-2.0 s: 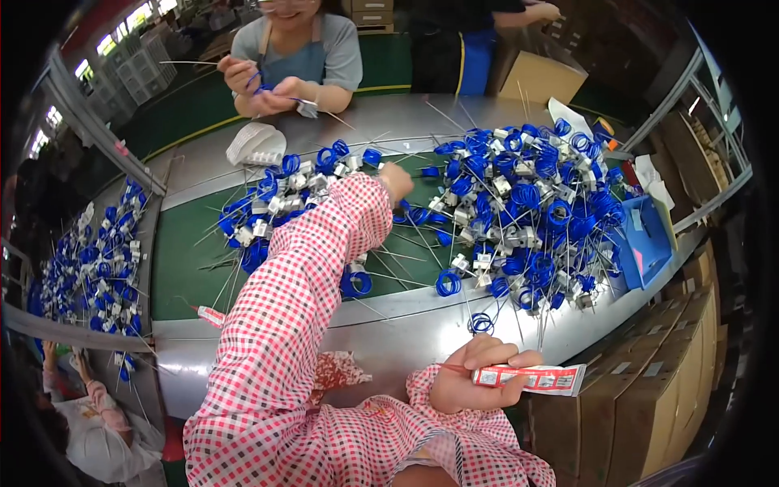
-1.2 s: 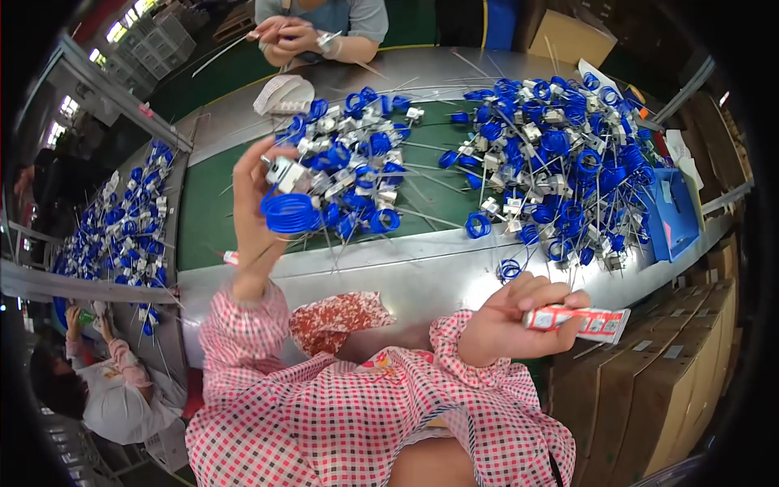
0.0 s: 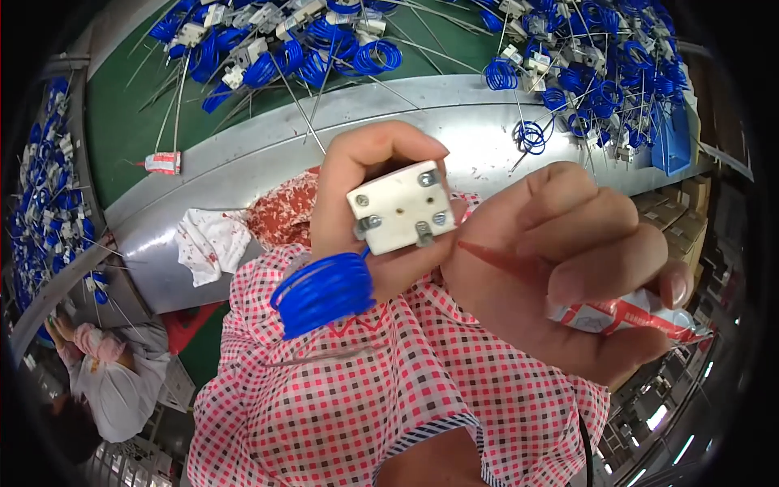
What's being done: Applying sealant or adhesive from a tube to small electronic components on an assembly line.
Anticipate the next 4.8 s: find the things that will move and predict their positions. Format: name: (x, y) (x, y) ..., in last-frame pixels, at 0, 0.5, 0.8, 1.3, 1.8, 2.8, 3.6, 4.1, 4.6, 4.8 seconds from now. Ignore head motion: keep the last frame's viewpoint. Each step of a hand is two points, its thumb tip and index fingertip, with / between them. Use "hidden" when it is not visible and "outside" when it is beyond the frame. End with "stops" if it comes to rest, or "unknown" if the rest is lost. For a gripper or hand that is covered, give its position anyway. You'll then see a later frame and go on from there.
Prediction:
red and white sealant tube: (621, 315) (599, 277) (601, 275) (585, 274) (568, 269) (600, 275) (599, 264) (613, 273) (602, 292) (655, 278)
white thermostat with blue coil: (394, 214) (433, 211) (431, 210) (425, 207) (420, 218) (437, 238) (433, 236) (416, 224) (407, 217) (419, 223)
left hand: (452, 209)/(427, 137) (469, 216)/(446, 128) (477, 210)/(440, 129) (487, 214)/(430, 124) (484, 248)/(442, 134) (478, 268)/(462, 183) (445, 298)/(464, 183) (457, 277)/(447, 171) (453, 252)/(435, 164) (455, 264)/(441, 169)
right hand: (645, 386)/(684, 299) (672, 356)/(629, 254) (692, 289)/(632, 178) (669, 371)/(594, 279) (645, 372)/(522, 256) (676, 301)/(592, 239) (668, 331)/(617, 201) (673, 346)/(626, 211) (659, 347)/(650, 244) (668, 375)/(704, 272)

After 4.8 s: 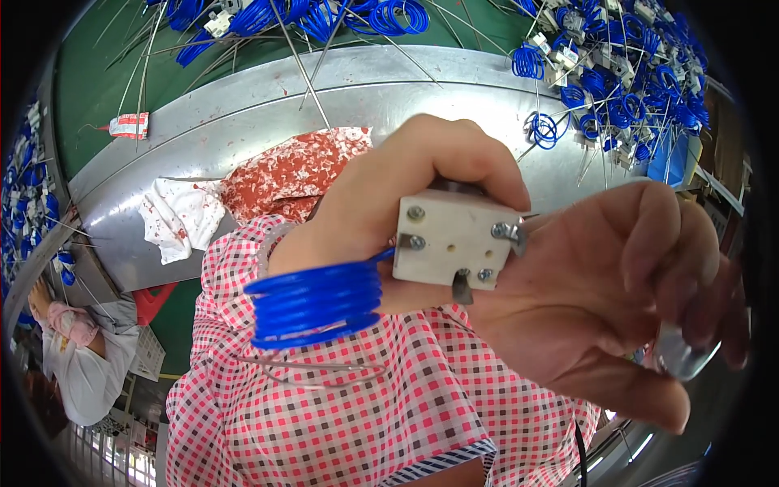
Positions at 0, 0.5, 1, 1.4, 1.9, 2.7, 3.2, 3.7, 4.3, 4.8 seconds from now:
red and white sealant tube: (682, 353) (621, 362) (627, 361) (633, 344) (627, 327) (637, 336) (647, 344) (646, 269) (627, 289) (618, 283)
white thermostat with blue coil: (450, 243) (447, 244) (451, 245) (449, 242) (445, 239) (441, 245) (427, 227) hidden hidden hidden
left hand: (486, 293)/(486, 181) (475, 341)/(494, 176) (471, 338)/(491, 178) (475, 310)/(492, 184) (462, 276)/(488, 184) (463, 316)/(476, 191) (466, 270)/(478, 178) unknown
right hand: (670, 433)/(719, 368) (629, 415)/(691, 319) (632, 431)/(705, 331) (659, 424)/(731, 282) (669, 405)/(732, 219) (651, 400)/(718, 267) (638, 404)/(715, 295) (656, 279)/(668, 236) (636, 288)/(639, 262) (628, 277)/(625, 242)

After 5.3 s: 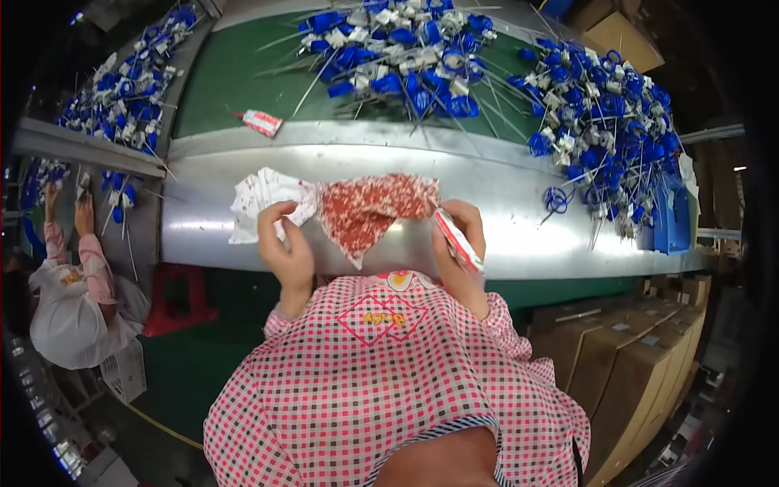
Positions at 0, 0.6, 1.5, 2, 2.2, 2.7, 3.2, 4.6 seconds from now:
red and white sealant tube: (456, 240) (418, 241) (436, 243) (433, 249) (435, 250) (479, 207) (476, 217) (440, 252)
left hand: (286, 214)/(287, 200) (287, 217)/(274, 201) (409, 213)/(415, 187) stops
right hand: (441, 228)/(447, 211) (405, 226)/(414, 206) (434, 231)/(433, 209) (432, 232)/(425, 214) (433, 235)/(427, 216) (461, 199)/(461, 195) (457, 208)/(460, 201) (437, 237)/(428, 215)

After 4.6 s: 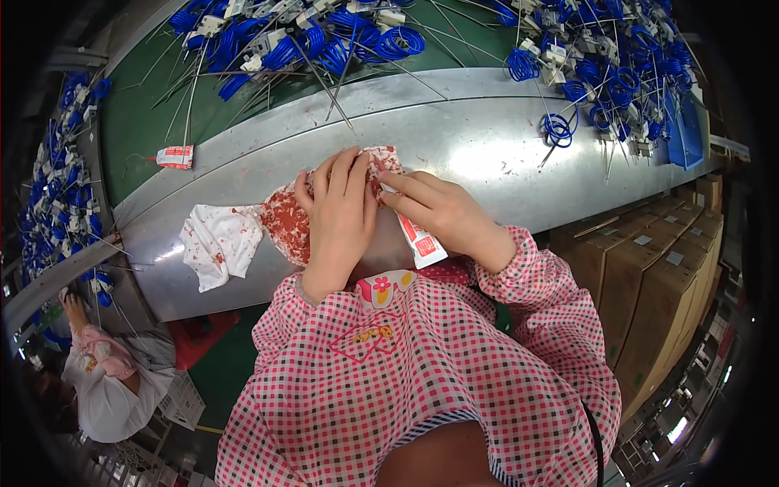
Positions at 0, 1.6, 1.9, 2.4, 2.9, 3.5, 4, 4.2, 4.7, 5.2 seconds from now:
red and white sealant tube: (419, 236) (460, 155) (446, 181) (420, 227) (426, 232) (430, 212) (445, 182) (441, 179) (435, 178) (502, 153)
right hand: (411, 215)/(391, 194) (431, 151)/(436, 165) (418, 177)/(426, 167) (426, 210)/(407, 184) (431, 216)/(412, 191) (428, 212)/(419, 187) (414, 182)/(419, 173) (412, 178)/(418, 169) (414, 178)/(420, 172) (483, 151)/(477, 139)

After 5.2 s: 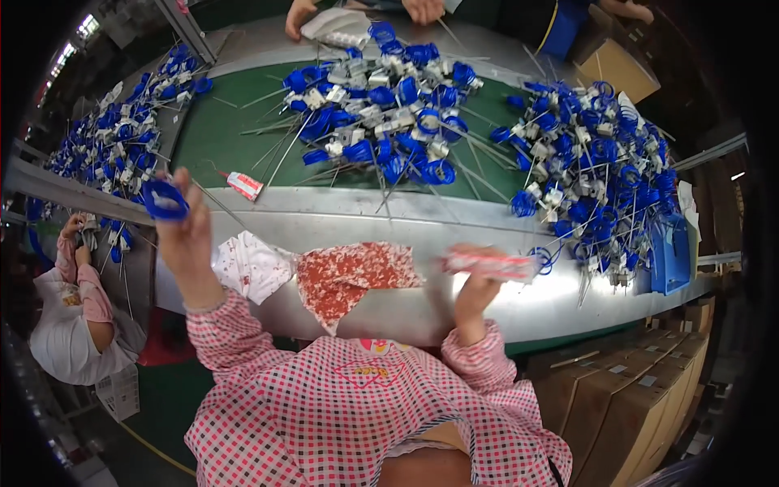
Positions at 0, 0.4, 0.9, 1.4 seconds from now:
red and white sealant tube: (489, 264) (567, 264) (514, 373) (517, 373)
white thermostat with blue coil: (168, 195) (349, 242) (408, 328) (417, 327)
left hand: (163, 202)/(167, 173) (308, 236)/(385, 229) (372, 263)/(441, 322) (378, 263)/(450, 318)
right hand: (476, 261)/(474, 251) (585, 259)/(574, 231) (545, 399)/(546, 338) (545, 394)/(547, 339)

